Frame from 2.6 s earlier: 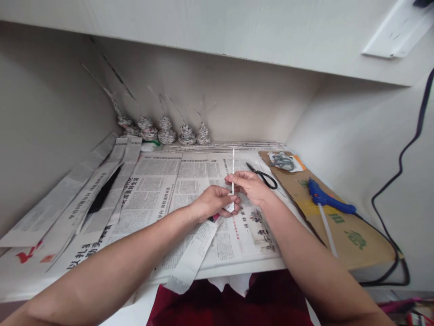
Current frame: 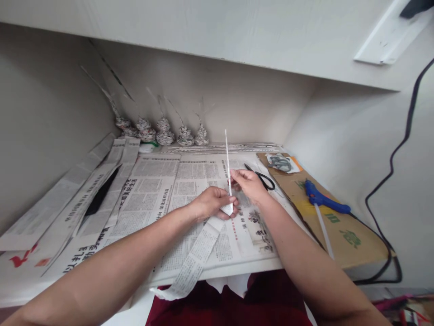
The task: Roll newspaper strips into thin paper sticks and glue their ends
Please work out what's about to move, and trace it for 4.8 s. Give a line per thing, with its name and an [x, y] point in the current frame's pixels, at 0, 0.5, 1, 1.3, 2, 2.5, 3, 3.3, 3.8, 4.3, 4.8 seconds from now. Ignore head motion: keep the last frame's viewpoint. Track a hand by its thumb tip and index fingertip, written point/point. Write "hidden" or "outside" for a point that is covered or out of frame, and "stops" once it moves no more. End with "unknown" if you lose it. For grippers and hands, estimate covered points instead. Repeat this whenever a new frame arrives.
newspaper strip / thin paper stick: [227, 209] [227, 210] [226, 210] [226, 210] [227, 208] [228, 208] [228, 207] [229, 206] [230, 203] [230, 202] [231, 198]
right hand: [232, 172]/[231, 182] [271, 159]/[276, 154] [278, 161]/[280, 163] [260, 158]/[268, 156] [230, 177]/[223, 179] [228, 176]/[226, 179] [229, 176]/[226, 180] [229, 176]/[225, 179] [231, 175]/[231, 179] [232, 173]/[227, 176] [232, 172]/[231, 176]

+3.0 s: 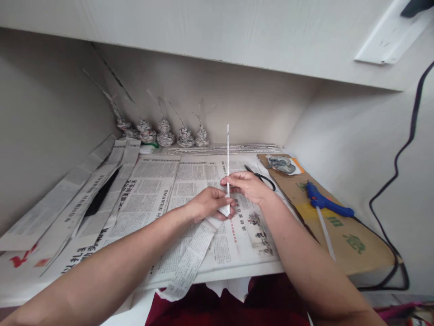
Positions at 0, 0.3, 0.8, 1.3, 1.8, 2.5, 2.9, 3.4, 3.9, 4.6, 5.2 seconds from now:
newspaper strip / thin paper stick: [227, 208] [227, 207] [228, 205] [228, 203] [230, 200] [230, 197] [230, 195] [231, 193] [230, 190] [232, 186] [232, 172]

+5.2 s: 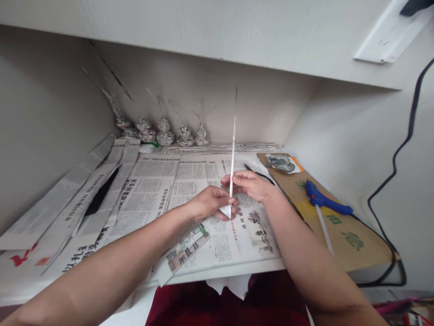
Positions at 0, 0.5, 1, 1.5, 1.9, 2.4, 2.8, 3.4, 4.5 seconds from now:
newspaper strip / thin paper stick: [232, 170] [234, 166] [232, 162] [236, 161] [238, 155] [237, 154] [237, 153] [239, 154] [242, 154]
left hand: [239, 201]/[239, 206] [240, 201]/[238, 208] [240, 201]/[239, 205] [239, 203]/[238, 208] [238, 203]/[239, 206] [239, 202]/[237, 208] [238, 203]/[237, 207] [239, 207]/[237, 209] [237, 213]/[238, 212]

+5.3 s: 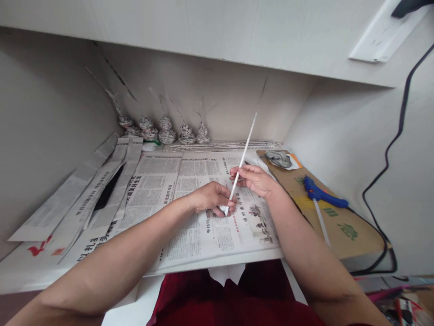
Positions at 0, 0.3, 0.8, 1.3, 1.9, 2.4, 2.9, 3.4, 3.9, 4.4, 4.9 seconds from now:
newspaper strip / thin paper stick: [246, 148] [246, 147] [250, 149] [253, 149] [256, 144] [269, 164] [265, 177] [255, 196] [236, 227] [237, 230] [238, 224]
left hand: [236, 205]/[237, 203] [237, 206]/[237, 204] [237, 205]/[237, 204] [235, 204]/[235, 201] [227, 196]/[227, 195] [194, 169]/[190, 169] [175, 151]/[176, 151] [170, 152]/[170, 153] stops
right hand: [238, 169]/[234, 170] [239, 167]/[235, 170] [238, 167]/[235, 170] [241, 164]/[240, 170] [242, 164]/[237, 166] [240, 164]/[234, 164] [227, 165]/[219, 163] [267, 231]/[264, 209] [270, 259]/[269, 282] [267, 258]/[260, 273] [262, 256]/[259, 249]

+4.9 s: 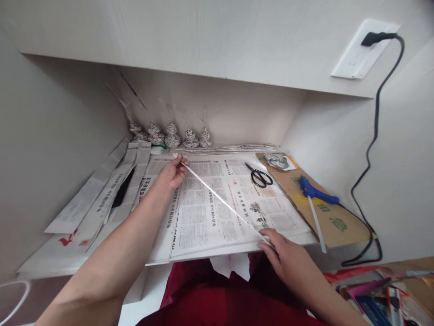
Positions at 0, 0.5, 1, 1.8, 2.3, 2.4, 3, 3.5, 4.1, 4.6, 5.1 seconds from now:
newspaper strip / thin paper stick: [241, 218] [238, 225] [239, 212] [236, 218] [235, 217] [235, 217] [241, 224] [235, 218] [230, 217] [230, 217] [230, 210]
left hand: [181, 156]/[181, 157] [184, 155]/[182, 156] [184, 155]/[183, 157] [187, 156]/[186, 158] [191, 156]/[188, 159] [192, 157]/[189, 159] [198, 159]/[196, 162] [200, 159]/[197, 163] [199, 159]/[197, 163] [196, 158]/[194, 161] [187, 154]/[185, 157]
right hand: [262, 244]/[259, 240] [263, 247]/[262, 264] [261, 238]/[259, 235] [258, 242]/[255, 245] [253, 231]/[251, 249] [253, 233]/[254, 252] [234, 205]/[224, 219] [220, 194]/[214, 206] [216, 196]/[211, 207] [226, 208]/[222, 219] [238, 227]/[240, 231]

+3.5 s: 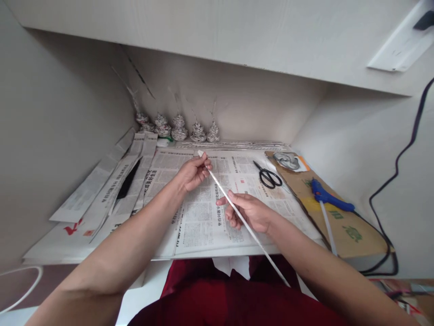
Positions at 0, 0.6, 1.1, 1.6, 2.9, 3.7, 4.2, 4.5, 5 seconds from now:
newspaper strip / thin paper stick: [243, 220] [237, 218] [238, 218] [238, 211] [241, 223] [229, 197] [236, 212] [238, 214] [241, 224]
left hand: [208, 155]/[205, 159] [208, 155]/[205, 158] [205, 154]/[202, 156] [195, 149]/[192, 151] [196, 150]/[193, 152] [204, 155]/[202, 158] [199, 153]/[199, 155] [197, 152]/[196, 154] [194, 150]/[192, 151]
right hand: [228, 194]/[221, 206] [224, 196]/[218, 206] [234, 208]/[229, 220] [246, 229]/[247, 234] [264, 242]/[255, 265] [230, 198]/[231, 208] [238, 214]/[235, 223] [241, 222]/[242, 229] [261, 245]/[265, 269]

